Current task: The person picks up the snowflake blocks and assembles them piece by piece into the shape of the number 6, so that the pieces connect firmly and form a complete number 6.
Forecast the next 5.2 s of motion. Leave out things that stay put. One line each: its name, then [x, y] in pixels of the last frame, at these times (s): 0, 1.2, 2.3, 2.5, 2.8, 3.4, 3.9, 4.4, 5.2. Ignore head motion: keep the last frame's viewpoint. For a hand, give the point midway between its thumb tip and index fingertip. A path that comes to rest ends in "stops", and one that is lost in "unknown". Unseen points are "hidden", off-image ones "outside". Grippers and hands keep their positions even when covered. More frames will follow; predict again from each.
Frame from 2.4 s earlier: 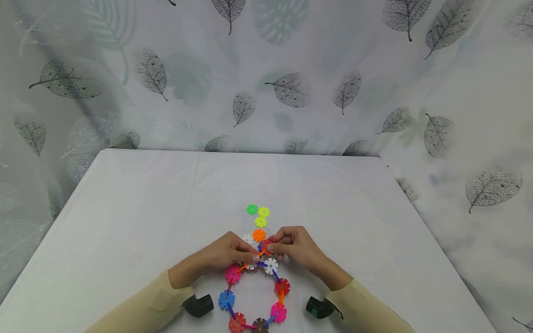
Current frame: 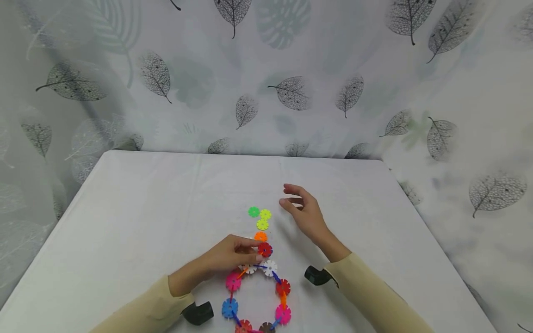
yellow snowflake block: [263, 225] [262, 225] [273, 242] stops
right hand: [283, 194] [265, 225] [277, 243] [276, 243] [275, 243] [272, 245] [273, 245] [274, 244] [277, 239]

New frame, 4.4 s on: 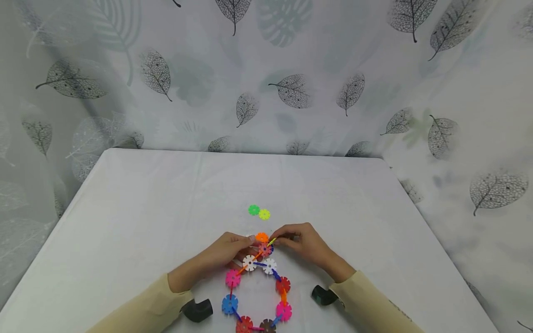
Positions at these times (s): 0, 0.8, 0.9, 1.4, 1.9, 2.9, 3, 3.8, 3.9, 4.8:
red snowflake block: [264, 250] [263, 249] [263, 249] [262, 249] [255, 250] [246, 249] stops
yellow snowflake block: [272, 241] [272, 240] [271, 240] [268, 241] [262, 240] [252, 240] stops
right hand: [275, 242] [278, 238] [279, 236] [283, 227] [283, 219] [267, 237] [268, 236] [264, 225] [264, 225] [260, 232]

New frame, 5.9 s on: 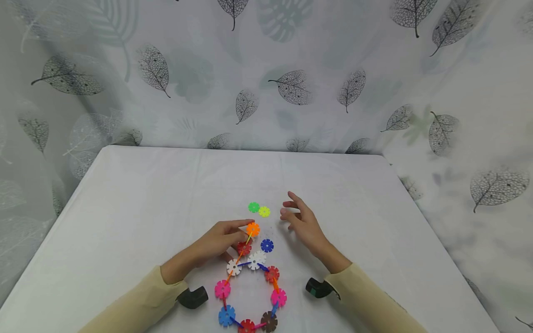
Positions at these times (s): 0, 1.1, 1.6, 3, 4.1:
red snowflake block: [244, 248] [244, 250] [244, 251] [243, 252] [236, 255]
orange snowflake block: [253, 229] [253, 230] [253, 232] [251, 234] [244, 234]
dark blue snowflake block: [266, 245] [269, 240] [266, 228] [262, 229] [253, 231]
left hand: [253, 231] [254, 232] [254, 234] [252, 236] [247, 239]
right hand: [286, 201] [271, 240] [270, 231] [268, 227] [269, 210]

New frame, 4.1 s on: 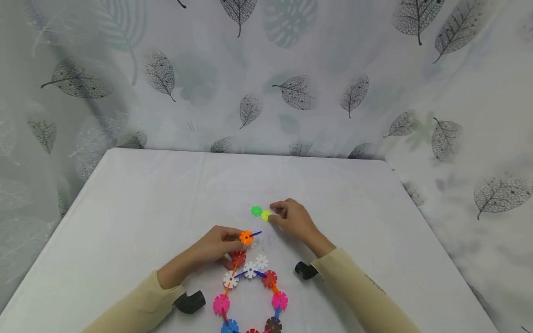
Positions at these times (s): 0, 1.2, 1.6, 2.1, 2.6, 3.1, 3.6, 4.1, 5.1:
red snowflake block: [238, 258] [235, 259] [235, 259] [235, 259] [233, 261] [232, 261] [231, 261] [230, 262] [227, 263]
yellow snowflake block: [243, 248] [239, 248] [238, 247] [238, 247] [236, 250] [235, 250] [234, 250] [232, 251] [228, 251]
orange snowflake block: [247, 238] [244, 241] [242, 240] [242, 240] [241, 242] [239, 244] [238, 242] [236, 242] [230, 241]
dark blue snowflake block: [256, 234] [252, 234] [250, 232] [251, 232] [249, 234] [247, 234] [247, 234] [243, 233] hidden
yellow snowflake block: [266, 216] [269, 220] [266, 226] [260, 228] [257, 230] [255, 231] [253, 231] [251, 229] [245, 228]
left hand: [250, 243] [252, 240] [250, 238] [250, 238] [250, 237] [249, 238] [249, 235] [248, 231] [243, 229]
right hand: [271, 214] [272, 220] [269, 225] [263, 226] [260, 228] [256, 228] [256, 228] [264, 220] [268, 244]

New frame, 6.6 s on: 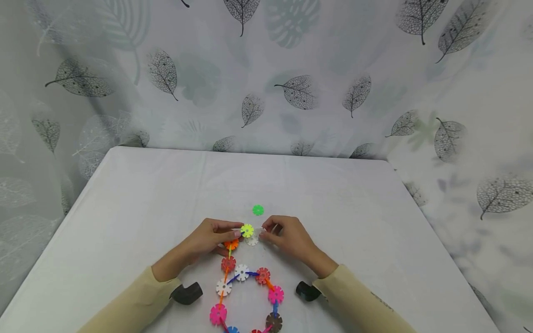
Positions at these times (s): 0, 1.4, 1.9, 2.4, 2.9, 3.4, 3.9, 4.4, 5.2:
green snowflake block: [258, 210] [258, 210] [258, 210] [258, 210] [258, 210] [258, 210] [262, 217] [264, 234] [261, 234]
right hand: [263, 234] [256, 234] [256, 233] [266, 197] [265, 195] [260, 211] [266, 217] [268, 232] [264, 232]

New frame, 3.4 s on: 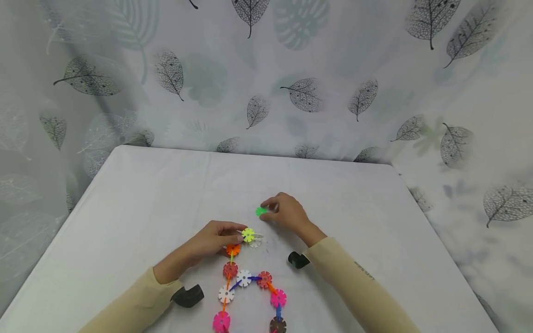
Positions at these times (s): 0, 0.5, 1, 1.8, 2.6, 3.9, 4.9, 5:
yellow snowflake block: [232, 260] [231, 260] [231, 260] [231, 260] [230, 260] [220, 261] stops
orange snowflake block: [233, 250] [231, 250] [232, 249] [232, 249] [230, 250] [219, 249] stops
yellow snowflake block: [248, 235] [246, 234] [246, 235] [247, 235] [245, 234] [231, 232] [234, 233] [236, 234]
white snowflake block: [257, 237] [256, 235] [256, 235] [255, 235] [254, 233] [240, 229] [244, 232] [245, 232]
green snowflake block: [261, 212] [266, 219] [268, 236] [265, 236] [262, 234] [249, 229] [253, 233] [254, 233]
white snowflake block: [255, 242] [255, 242] [255, 242] [255, 242] [255, 242] [255, 242] [265, 237] [267, 237]
left hand: [247, 234] [246, 234] [246, 235] [245, 235] [244, 235] [231, 233] stops
right hand: [263, 213] [270, 219] [272, 234] [268, 234] [265, 232] [270, 224] [268, 238] [270, 238]

